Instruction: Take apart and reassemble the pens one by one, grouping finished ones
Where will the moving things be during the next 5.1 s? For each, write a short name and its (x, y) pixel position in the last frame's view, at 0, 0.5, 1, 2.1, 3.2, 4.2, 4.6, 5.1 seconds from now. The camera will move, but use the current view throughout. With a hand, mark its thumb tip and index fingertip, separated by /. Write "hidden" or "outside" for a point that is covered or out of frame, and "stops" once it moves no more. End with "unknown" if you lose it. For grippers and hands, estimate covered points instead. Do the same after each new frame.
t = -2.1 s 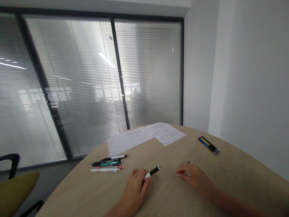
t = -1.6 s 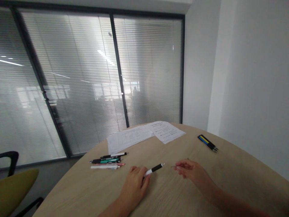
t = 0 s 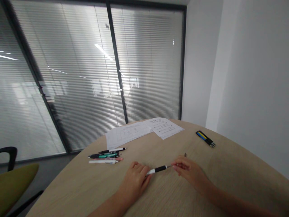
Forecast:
white pen with black grip: (153, 171) (155, 175) (154, 174) (149, 165) (154, 172) (156, 175) stops
small metal pen tip cone: (185, 155) (185, 155) (185, 155) hidden hidden (172, 170) (172, 169) (174, 172)
left hand: (150, 173)/(150, 176) (154, 176)/(152, 178) (152, 175)/(152, 177) (144, 169)/(149, 166) (149, 173)/(151, 173) (151, 176)/(153, 177) stops
right hand: (173, 167)/(172, 169) (170, 171)/(170, 174) (171, 171)/(170, 173) (185, 157)/(178, 156) unknown

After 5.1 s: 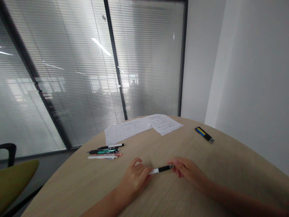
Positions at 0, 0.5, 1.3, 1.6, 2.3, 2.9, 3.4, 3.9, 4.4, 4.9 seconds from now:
white pen with black grip: (156, 171) (156, 171) (156, 171) (155, 169) (155, 170) (156, 168) (166, 181) (168, 173) (179, 171) (180, 174)
small metal pen tip cone: (173, 167) (172, 167) (172, 168) (172, 165) (171, 167) (170, 157) hidden hidden hidden hidden
left hand: (150, 172)/(153, 173) (150, 172)/(152, 173) (150, 171)/(152, 172) (149, 170)/(151, 170) (150, 170)/(152, 171) (152, 171)/(154, 173) (165, 188)/(167, 180) (162, 183)/(162, 181) (160, 184)/(156, 173) (153, 177)/(153, 168)
right hand: (171, 162)/(169, 169) (171, 164)/(175, 173) (171, 165)/(174, 173) (171, 169)/(171, 169) (171, 168)/(172, 171) (174, 165)/(167, 156) (169, 184)/(159, 180) (173, 170)/(162, 167) (168, 189)/(175, 180) (169, 194)/(176, 186)

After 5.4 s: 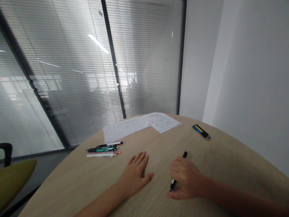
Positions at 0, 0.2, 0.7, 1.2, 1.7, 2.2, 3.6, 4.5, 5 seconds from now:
white pen with black grip: (178, 172) (179, 171) (180, 170) (179, 158) (189, 134) (194, 131) (197, 133) stops
right hand: (166, 196)/(175, 183) (168, 191)/(175, 184) (168, 187)/(175, 182) (173, 160)/(168, 156) (192, 134)/(188, 133) (195, 131)/(194, 132) (197, 131)/(197, 129) (198, 134)/(198, 130) (200, 135)/(199, 132)

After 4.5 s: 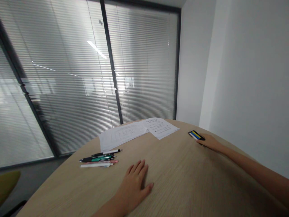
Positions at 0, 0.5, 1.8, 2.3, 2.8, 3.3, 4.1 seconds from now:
white pen with black grip and clip: (107, 153) (107, 153) (107, 153) (107, 153) (110, 154) (111, 156) (119, 161)
right hand: (196, 140)/(197, 136) (199, 141)/(198, 138) (171, 179)/(165, 166) stops

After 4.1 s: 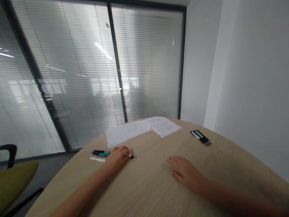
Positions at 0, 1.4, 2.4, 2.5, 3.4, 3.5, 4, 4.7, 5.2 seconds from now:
white pen with black grip and clip: (124, 155) (132, 168) (128, 164) (128, 164) (129, 166) (130, 165) (145, 165) (159, 160) (160, 163)
left hand: (128, 156)/(129, 155) (134, 147)/(130, 165) (123, 141)/(121, 155) (122, 140)/(121, 154) (124, 143)/(121, 155) (124, 142)/(123, 154) (145, 162)/(140, 157) (152, 164)/(152, 163) (152, 165)/(150, 175)
right hand: (172, 172)/(167, 162) (173, 172)/(166, 163) (172, 173)/(167, 164) (172, 172)/(167, 164) (172, 173)/(167, 164) (172, 172)/(167, 164) (171, 175)/(165, 170) (177, 156)/(178, 165) (177, 156)/(179, 166)

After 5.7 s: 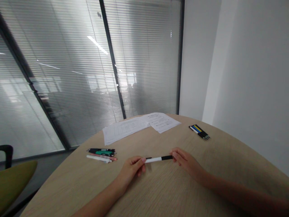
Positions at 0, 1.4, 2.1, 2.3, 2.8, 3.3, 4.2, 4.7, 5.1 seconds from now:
white pen with black grip and clip: (156, 160) (155, 159) (154, 157) (154, 157) stops
left hand: (147, 158)/(145, 170) (147, 158)/(144, 169) (146, 156)/(144, 168) (145, 156)/(144, 167) (145, 156)/(144, 167) (143, 154)/(142, 164) stops
right hand: (172, 154)/(170, 156) (173, 154)/(176, 162) (173, 154)/(176, 160) (173, 155)/(173, 157) (173, 154)/(172, 154) (175, 151)/(174, 150) (174, 153)/(171, 151) (174, 159)/(169, 159) (175, 157)/(171, 150)

